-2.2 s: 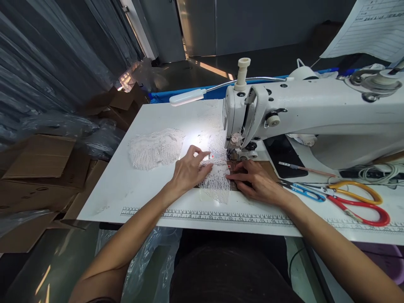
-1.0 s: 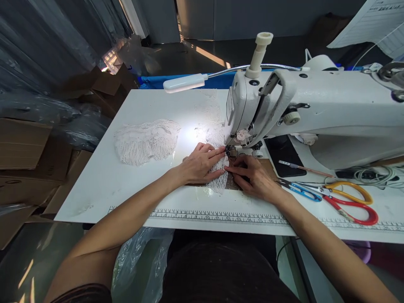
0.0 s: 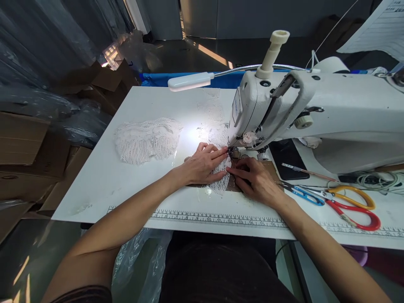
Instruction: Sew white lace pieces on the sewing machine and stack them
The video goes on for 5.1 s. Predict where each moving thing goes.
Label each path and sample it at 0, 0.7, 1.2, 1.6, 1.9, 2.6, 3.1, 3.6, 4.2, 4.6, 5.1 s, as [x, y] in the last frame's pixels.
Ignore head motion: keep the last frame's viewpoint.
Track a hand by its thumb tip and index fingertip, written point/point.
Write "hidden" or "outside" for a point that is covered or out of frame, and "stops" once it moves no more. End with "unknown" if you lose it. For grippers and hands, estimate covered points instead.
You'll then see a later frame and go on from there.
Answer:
white lace piece: [219, 176] [220, 177] [220, 174] [222, 168] [222, 165] [221, 159] [221, 165] [220, 160] stops
left hand: [226, 173]/[229, 157] [228, 175]/[228, 164] [227, 171]/[228, 162] [229, 166]/[228, 157] [227, 166]/[228, 154] [223, 172]/[219, 175] [225, 164]/[224, 164] [225, 175]/[226, 175] [224, 176]/[226, 175] [225, 176]/[222, 178] [223, 179]/[223, 181]
right hand: [236, 179]/[226, 172] [235, 179]/[225, 172] [235, 175]/[225, 166] [234, 170]/[227, 162] [241, 171]/[236, 156] [243, 172]/[236, 167] [234, 172]/[231, 167] [234, 186]/[224, 177] [243, 173]/[233, 169] [238, 174]/[228, 165] [238, 174]/[228, 164]

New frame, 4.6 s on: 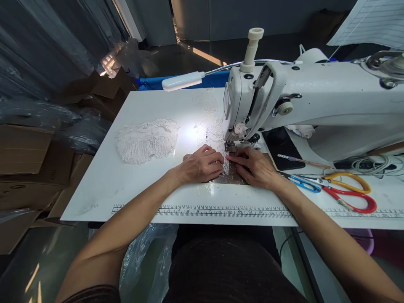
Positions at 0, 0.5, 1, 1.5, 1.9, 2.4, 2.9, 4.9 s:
white lace piece: [220, 154] [219, 154] [216, 147] [215, 143] [214, 140] [213, 137] [212, 133] [213, 137]
left hand: [223, 169]/[220, 172] [222, 173]/[221, 175] [220, 180]/[223, 174] [222, 177]/[225, 167] [224, 175]/[227, 161] [224, 172]/[227, 156] [225, 172]/[227, 151] [202, 179]/[196, 176]
right hand: [236, 167]/[226, 159] [236, 167]/[226, 159] [235, 170]/[225, 162] [233, 163]/[226, 154] [235, 165]/[226, 158] [234, 163]/[227, 155] [247, 144]/[242, 157] [231, 224]/[215, 185]

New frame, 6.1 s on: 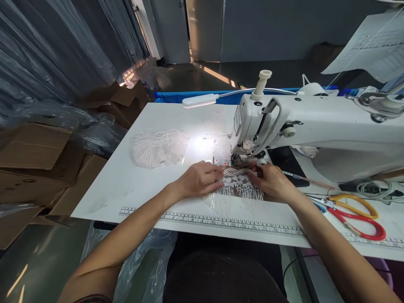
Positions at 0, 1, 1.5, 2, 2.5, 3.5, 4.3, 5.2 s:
white lace piece: [239, 185] [224, 180] [219, 180] [219, 181] [218, 183] [218, 182] [221, 187] [222, 183]
left hand: [224, 185]/[223, 179] [221, 182]/[219, 169] [219, 179]/[214, 166] [219, 175]/[213, 163] [220, 176]/[213, 164] [215, 171]/[212, 163] [225, 182]/[226, 179] [230, 175]/[231, 166]
right hand: [248, 172]/[248, 173] [237, 173]/[232, 170] [236, 180]/[226, 171] [239, 183]/[227, 175] [240, 191]/[227, 187] [240, 193]/[228, 185] [240, 193]/[228, 185] [239, 185]/[229, 177]

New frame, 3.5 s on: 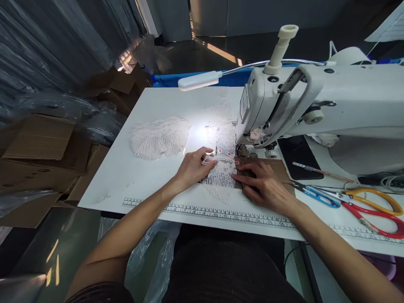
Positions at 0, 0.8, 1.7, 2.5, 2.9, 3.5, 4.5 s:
white lace piece: [220, 174] [224, 180] [225, 175] [225, 173] [227, 175] [228, 170] [226, 160]
left hand: [217, 162]/[214, 154] [228, 174]/[230, 171] [234, 167]/[236, 157] [232, 167]/[238, 155] [234, 169]/[238, 165] [234, 167]/[238, 160] [226, 150]/[229, 140]
right hand: [244, 186]/[231, 178] [244, 185]/[231, 177] [244, 177]/[233, 169] [243, 177]/[233, 169] [244, 177]/[233, 168] [244, 172]/[235, 163] [255, 171]/[245, 162]

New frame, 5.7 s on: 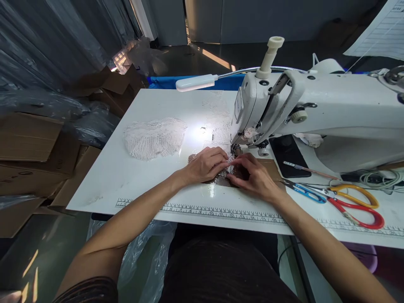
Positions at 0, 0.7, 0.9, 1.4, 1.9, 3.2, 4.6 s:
white lace piece: [223, 163] [224, 156] [224, 156] [225, 155] [224, 156] [219, 145] [219, 135]
left hand: [230, 168]/[227, 168] [228, 170]/[229, 173] [228, 172]/[229, 173] [226, 174]/[226, 176] [228, 174]/[226, 176] [228, 177]/[228, 168] [230, 172]/[232, 153]
right hand: [231, 176]/[229, 166] [239, 178]/[228, 175] [240, 180]/[227, 176] [242, 167]/[231, 159] [241, 169]/[230, 161] [240, 167]/[230, 159] [247, 159]/[249, 163]

